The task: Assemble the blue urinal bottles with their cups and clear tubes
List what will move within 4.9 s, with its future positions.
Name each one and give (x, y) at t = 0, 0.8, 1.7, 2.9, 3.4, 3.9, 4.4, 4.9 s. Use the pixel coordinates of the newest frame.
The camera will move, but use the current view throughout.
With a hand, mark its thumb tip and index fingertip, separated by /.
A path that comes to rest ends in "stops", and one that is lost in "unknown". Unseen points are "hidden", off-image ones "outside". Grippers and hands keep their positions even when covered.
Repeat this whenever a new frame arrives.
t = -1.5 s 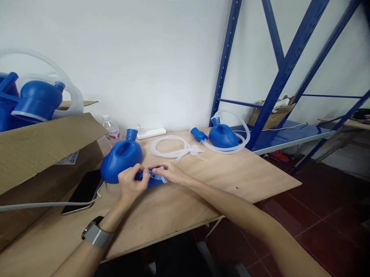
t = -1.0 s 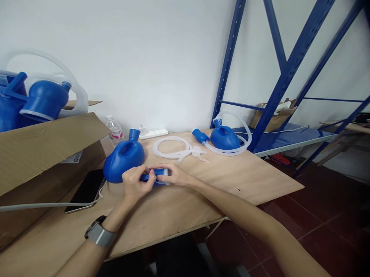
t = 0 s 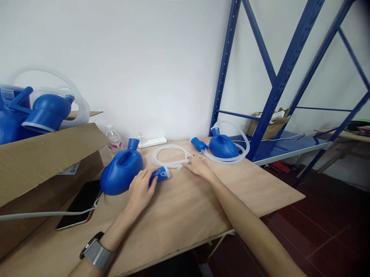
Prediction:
blue urinal bottle: (122, 170) (122, 170) (122, 170) (133, 175) stops
clear tube with cap: (173, 155) (178, 145) (171, 152) (167, 135) (171, 140) (173, 148) (177, 150) (180, 149)
left hand: (156, 175)/(158, 171) (158, 181)/(162, 178) (156, 168)/(157, 163) (122, 167)/(130, 159) (123, 166)/(130, 159) (122, 166)/(129, 160) (125, 165)/(131, 158) (145, 146)/(144, 155)
right hand: (184, 163)/(188, 159) (178, 150)/(182, 149) (165, 162)/(164, 157) (156, 135)/(157, 143) (160, 137)/(162, 141) (156, 142)/(156, 141) (155, 143)/(154, 146) (154, 143)/(154, 146)

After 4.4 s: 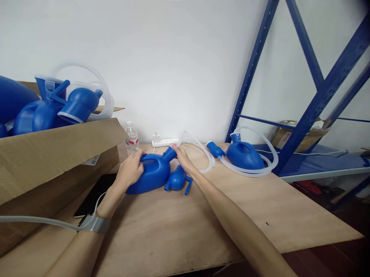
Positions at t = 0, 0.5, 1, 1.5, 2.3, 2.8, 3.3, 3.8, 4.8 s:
left hand: (140, 162)/(146, 156) (161, 145)/(159, 154) (164, 149)/(161, 154) (166, 152)/(161, 159) (166, 150)/(159, 158) (167, 155)/(163, 158) (165, 155)/(163, 157) (165, 154)/(162, 159) (166, 153)/(163, 156)
right hand: (172, 143)/(170, 146) (171, 143)/(170, 146) (166, 147)/(170, 147) (166, 147)/(182, 140) (164, 147)/(165, 145) (167, 149)/(166, 147) stops

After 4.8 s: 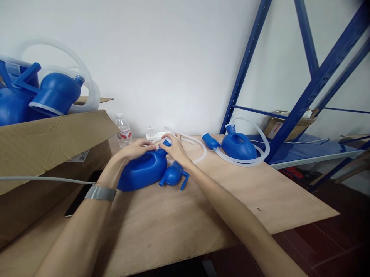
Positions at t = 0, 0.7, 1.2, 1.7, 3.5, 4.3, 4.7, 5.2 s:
blue urinal bottle: (143, 169) (143, 169) (145, 168) (144, 168) (140, 168) (133, 164) stops
blue cup with handle and lid: (173, 175) (173, 175) (173, 175) (173, 175) (173, 175) (177, 173) (166, 173) (165, 173)
right hand: (160, 144)/(161, 139) (160, 144)/(161, 139) (161, 143)/(161, 139) (161, 145)/(161, 141) (184, 145)/(181, 143) (193, 158)/(193, 164) (191, 158)/(191, 152) (187, 143)/(191, 143)

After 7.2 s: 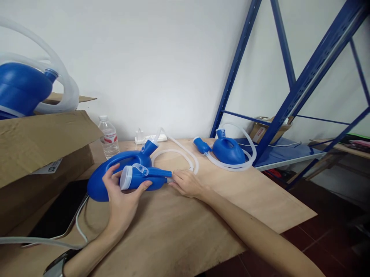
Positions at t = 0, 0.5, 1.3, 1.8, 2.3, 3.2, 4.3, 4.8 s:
blue cup with handle and lid: (144, 178) (147, 178) (151, 190) (152, 181) (154, 188) (145, 177) (147, 180) (149, 180)
left hand: (148, 178)/(122, 167) (147, 178)/(130, 170) (151, 197)/(132, 181) (150, 182)/(132, 174) (154, 191)/(140, 178) (147, 181)/(129, 171) (149, 181)/(133, 173) (151, 183)/(134, 173)
right hand: (168, 183)/(170, 180) (168, 180)/(168, 173) (174, 185)/(171, 185) (175, 178)/(173, 176) (175, 182)/(174, 181) (189, 164)/(185, 154) (169, 190)/(165, 180) unknown

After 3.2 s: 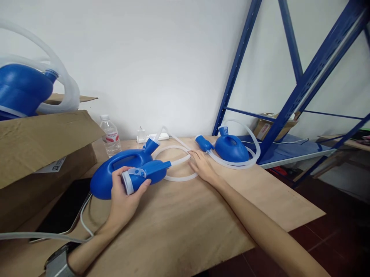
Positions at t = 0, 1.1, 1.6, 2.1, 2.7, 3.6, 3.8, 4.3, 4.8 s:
blue cup with handle and lid: (145, 175) (148, 178) (149, 178) (148, 177) (147, 175) (153, 184) (157, 186) (151, 180) (150, 179)
left hand: (147, 179)/(130, 170) (150, 179)/(134, 171) (152, 181)/(135, 172) (151, 180)/(135, 171) (148, 178)/(131, 170) (152, 189)/(139, 177) (155, 192)/(146, 181) (151, 185)/(137, 173) (149, 182)/(134, 171)
right hand: (190, 162)/(186, 152) (170, 188)/(165, 178) unknown

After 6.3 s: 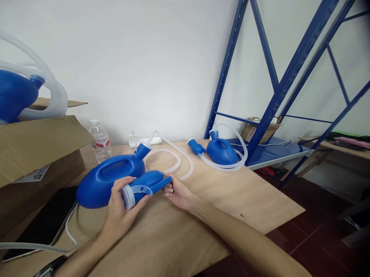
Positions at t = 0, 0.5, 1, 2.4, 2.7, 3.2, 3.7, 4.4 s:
blue cup with handle and lid: (145, 187) (149, 190) (153, 198) (150, 187) (145, 184) (146, 186) (148, 187) (150, 191)
left hand: (145, 192)/(131, 181) (145, 199)/(137, 188) (140, 210)/(149, 203) (145, 196)/(139, 186) (142, 192)/(130, 183) (143, 193)/(131, 184) (144, 195)/(134, 185) (146, 198)/(139, 187)

